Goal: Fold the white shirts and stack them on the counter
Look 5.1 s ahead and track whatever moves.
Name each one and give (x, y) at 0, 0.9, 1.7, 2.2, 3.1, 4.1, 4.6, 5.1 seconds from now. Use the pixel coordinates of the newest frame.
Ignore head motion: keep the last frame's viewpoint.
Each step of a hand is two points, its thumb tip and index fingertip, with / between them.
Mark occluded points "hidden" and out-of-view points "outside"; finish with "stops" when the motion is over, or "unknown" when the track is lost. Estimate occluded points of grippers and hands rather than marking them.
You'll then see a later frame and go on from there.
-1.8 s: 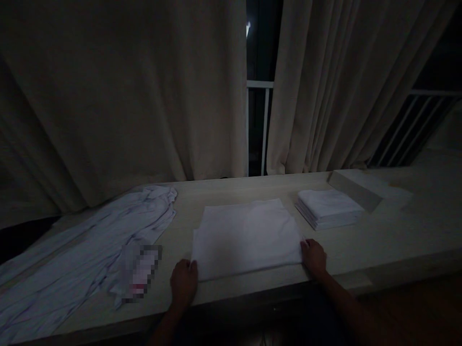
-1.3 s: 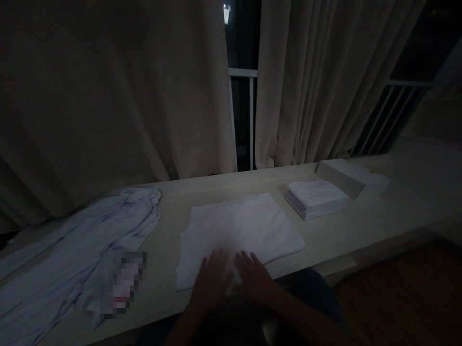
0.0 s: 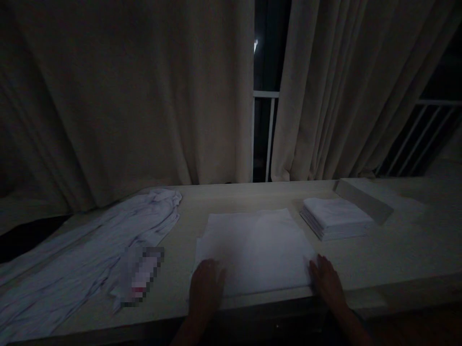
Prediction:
partly folded white shirt: (254, 252) (245, 255) (243, 250) (235, 249) (238, 257) (233, 258) (241, 256) (244, 259)
left hand: (223, 271)/(217, 262) (201, 258)/(194, 263) (253, 281)/(255, 260) (253, 284)/(252, 260) (212, 288)/(196, 270) (211, 290)/(199, 273) (213, 226)/(209, 220) (216, 226)/(213, 219)
right hand: (312, 265)/(314, 257) (312, 256)/(316, 252) (242, 236)/(246, 226) (237, 219)/(244, 212) (193, 239)/(198, 229) (200, 220)/(201, 215) (281, 207)/(284, 210) unknown

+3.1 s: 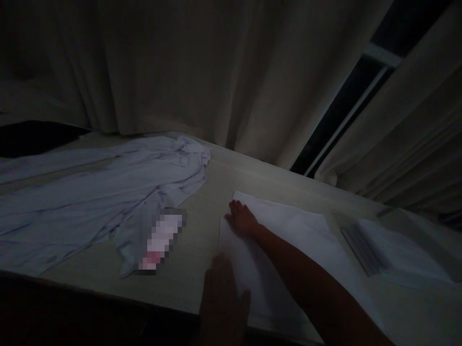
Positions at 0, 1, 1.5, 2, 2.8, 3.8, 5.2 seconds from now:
partly folded white shirt: (285, 264) (274, 261) (273, 255) (271, 258) (306, 244) (326, 252) (292, 255)
left hand: (244, 289)/(231, 260) (241, 290)/(229, 262) (249, 207)/(242, 197) (249, 208)/(245, 197) (345, 241)/(334, 228) (323, 281)/(318, 254) (285, 277)/(284, 254)
right hand: (226, 215)/(230, 204) (233, 193)/(235, 188) (330, 216)/(331, 220) unknown

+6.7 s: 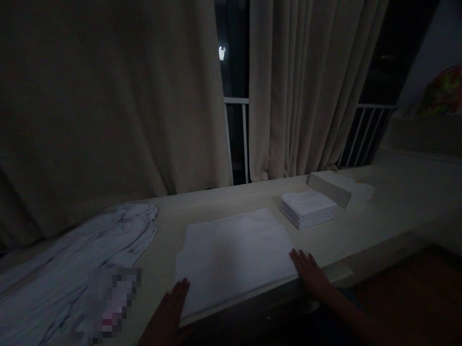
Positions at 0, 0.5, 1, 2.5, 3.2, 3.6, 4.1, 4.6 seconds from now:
partly folded white shirt: (235, 259) (239, 258) (240, 268) (229, 252) (232, 260) (231, 259) (233, 257) (234, 261)
left hand: (185, 324)/(189, 289) (187, 330)/(188, 290) outside/(183, 310) unknown
right hand: (306, 277)/(290, 255) (306, 276)/(293, 256) (314, 276)/(299, 265) (269, 222)/(268, 215) (271, 271)/(263, 260) (252, 274)/(253, 274) (252, 275)/(253, 268) (253, 299)/(254, 296)

